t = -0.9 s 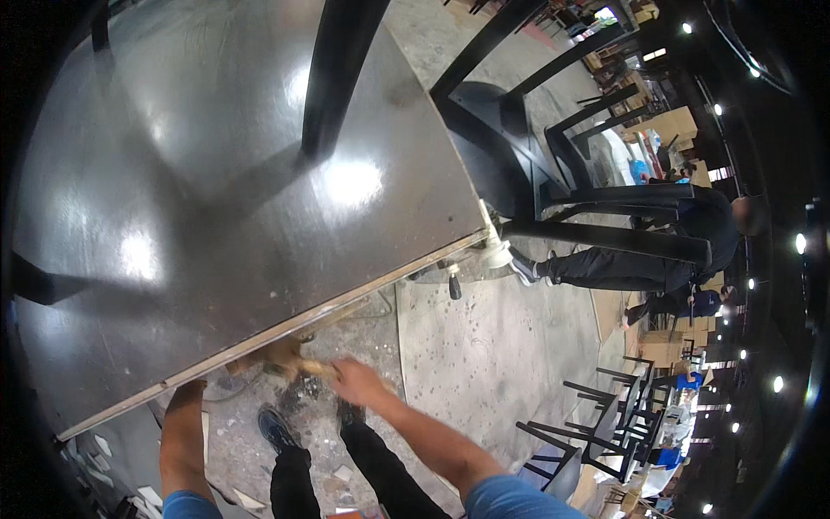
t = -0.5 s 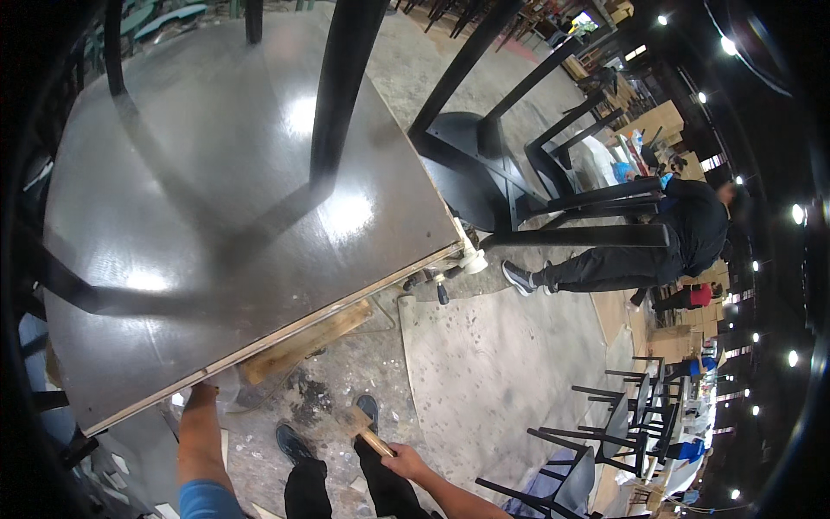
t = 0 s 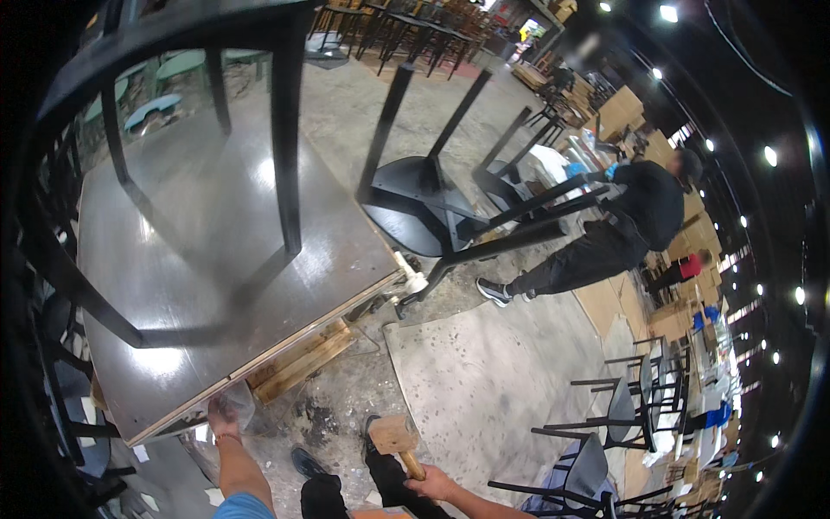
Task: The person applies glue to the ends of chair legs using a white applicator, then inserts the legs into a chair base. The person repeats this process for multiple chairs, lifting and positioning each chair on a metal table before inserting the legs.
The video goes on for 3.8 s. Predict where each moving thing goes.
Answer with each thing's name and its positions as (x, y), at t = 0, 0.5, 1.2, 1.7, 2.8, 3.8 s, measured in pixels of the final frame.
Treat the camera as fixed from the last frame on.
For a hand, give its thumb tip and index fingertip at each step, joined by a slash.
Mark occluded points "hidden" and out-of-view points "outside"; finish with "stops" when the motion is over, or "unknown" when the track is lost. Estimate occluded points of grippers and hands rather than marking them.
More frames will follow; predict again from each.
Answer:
wooden mallet: (401, 448) (474, 338) (593, 243) (596, 225) (604, 188) (601, 177)
small chair foot glide: hidden hidden (581, 270) (570, 181) stops
left hand: (209, 391)/(213, 390) (455, 365)/(450, 368) (583, 274)/(579, 271) (575, 186)/(566, 183) (572, 177)/(567, 177) (571, 177)/(566, 177)
right hand: (403, 484)/(405, 478) (468, 381)/(467, 378) (586, 270)/(585, 270) (593, 250)/(591, 250) (616, 217)/(605, 213) (613, 214)/(611, 198)

